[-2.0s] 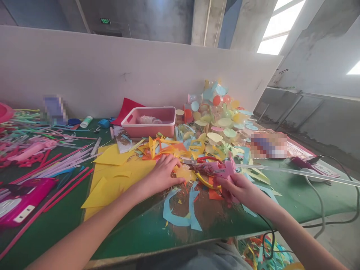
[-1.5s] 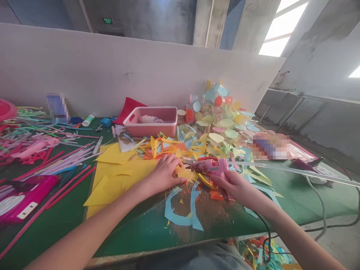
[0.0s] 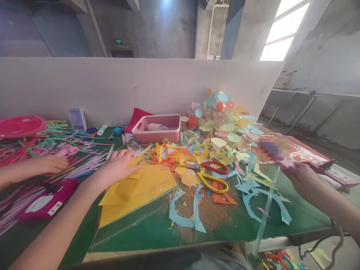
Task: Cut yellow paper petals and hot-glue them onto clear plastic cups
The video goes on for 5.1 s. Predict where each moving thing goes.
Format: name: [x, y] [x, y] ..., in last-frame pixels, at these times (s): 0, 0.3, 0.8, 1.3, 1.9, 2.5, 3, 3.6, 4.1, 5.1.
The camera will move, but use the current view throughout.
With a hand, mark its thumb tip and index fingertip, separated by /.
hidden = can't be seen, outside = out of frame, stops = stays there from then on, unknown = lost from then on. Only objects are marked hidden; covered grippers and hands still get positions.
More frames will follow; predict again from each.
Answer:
pink hot glue gun: [283, 162] [270, 165] [268, 169] [269, 170] [272, 172] stops
clear plastic cup: hidden hidden hidden hidden hidden [160, 120] [167, 111] [192, 163] [191, 166] [190, 168]
left hand: [139, 166]/[133, 159] [135, 163]/[131, 163] [126, 158]/[128, 161] unknown
right hand: [291, 175]/[294, 176] [272, 169]/[275, 171] [274, 171]/[277, 175] [225, 149]/[230, 156] [216, 143]/[219, 154] [215, 144]/[219, 155] [216, 144]/[220, 155] [198, 153]/[200, 164] [194, 157]/[196, 166] [194, 162]/[196, 167]

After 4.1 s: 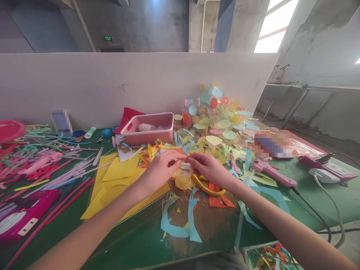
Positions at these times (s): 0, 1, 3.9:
pink hot glue gun: [271, 173] [271, 173] [281, 158]
clear plastic cup with yellow paper base: [183, 181] [183, 181] [181, 169]
clear plastic cup: [184, 169] [183, 171] [181, 159]
left hand: [181, 160]/[188, 160] [180, 163]/[188, 162] [185, 173]/[179, 163]
right hand: [187, 159]/[190, 168] [188, 164]/[190, 170] [273, 165]/[270, 177]

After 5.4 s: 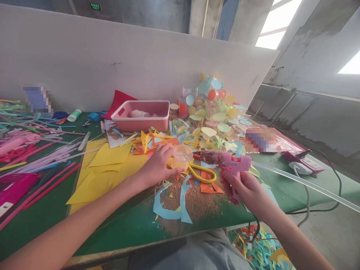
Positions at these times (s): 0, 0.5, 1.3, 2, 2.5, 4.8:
pink hot glue gun: [229, 162] [230, 167] [225, 168] [226, 162] [225, 163] [258, 148]
clear plastic cup with yellow paper base: [178, 164] [177, 162] [178, 163] [180, 165] [181, 167] [164, 158]
clear plastic cup: [183, 154] [181, 153] [182, 153] [187, 160] [188, 162] [168, 150]
left hand: [184, 169]/[175, 160] [182, 166]/[174, 158] [183, 167]/[175, 159] [185, 173]/[181, 161] [185, 174]/[183, 162] [169, 166]/[166, 152]
right hand: [220, 170]/[230, 192] [219, 177]/[230, 201] [215, 178]/[231, 200] [216, 169]/[227, 193] [215, 170]/[225, 192] [258, 157]/[262, 158]

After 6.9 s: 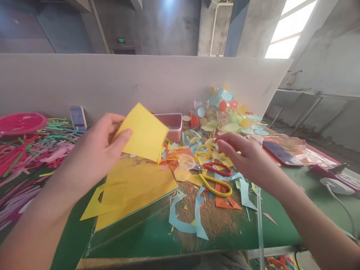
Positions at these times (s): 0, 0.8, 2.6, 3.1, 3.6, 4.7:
yellow paper square: [143, 133] [184, 161] [175, 160] [175, 163] [176, 163] [182, 165]
left hand: [131, 132]/[129, 126] [175, 155]/[173, 150] unknown
right hand: [218, 142]/[216, 149] [197, 156]/[205, 164] [171, 186]/[174, 153] [173, 180]/[177, 149] [172, 187]/[172, 158] [204, 174]/[209, 170]

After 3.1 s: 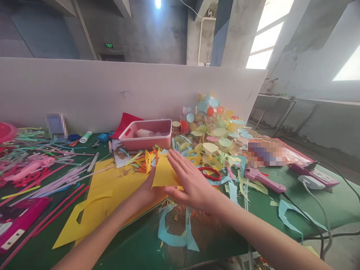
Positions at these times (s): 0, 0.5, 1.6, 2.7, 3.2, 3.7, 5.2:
yellow paper square: [165, 173] [167, 172] [173, 174] [162, 160] [156, 154] [154, 158] [189, 164]
scissors with red and yellow handles: [208, 174] [208, 174] [204, 187] [193, 166] [198, 158] [193, 161] [198, 146]
right hand: [161, 192]/[166, 157] [161, 199]/[162, 167] [195, 180]/[200, 176] [194, 174]/[201, 172] [190, 166]/[199, 163] [188, 164]/[193, 170] [193, 159]/[196, 148]

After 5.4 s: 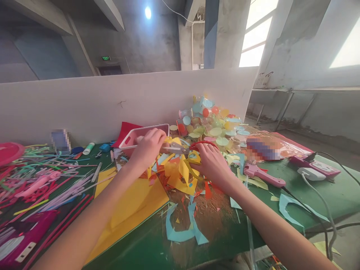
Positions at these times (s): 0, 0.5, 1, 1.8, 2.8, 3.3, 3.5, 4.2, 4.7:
yellow paper square: [183, 170] [183, 170] [183, 170] [183, 170] [183, 170] [184, 164] [180, 160] [134, 152] [140, 152]
scissors with red and yellow handles: [192, 150] [194, 145] [201, 142] [201, 143] [206, 140] [205, 139] [202, 142] [190, 168] [186, 171]
thin yellow paper scrap: [172, 142] [174, 126] hidden hidden hidden hidden hidden hidden hidden
left hand: [163, 137]/[165, 141] [163, 121]/[164, 124] [171, 119]/[171, 121] [183, 134]/[175, 137] [174, 128]/[176, 127] [179, 173]/[180, 162] [181, 169]/[180, 163] [152, 155]/[154, 146] [151, 159]/[151, 147]
right hand: [192, 161]/[194, 150] [195, 157]/[198, 146] [201, 153]/[205, 143] [202, 154]/[204, 144] [207, 150]/[212, 142] [201, 147]/[210, 141] [196, 147]/[205, 145] [185, 159]/[189, 184] [182, 163]/[188, 188]

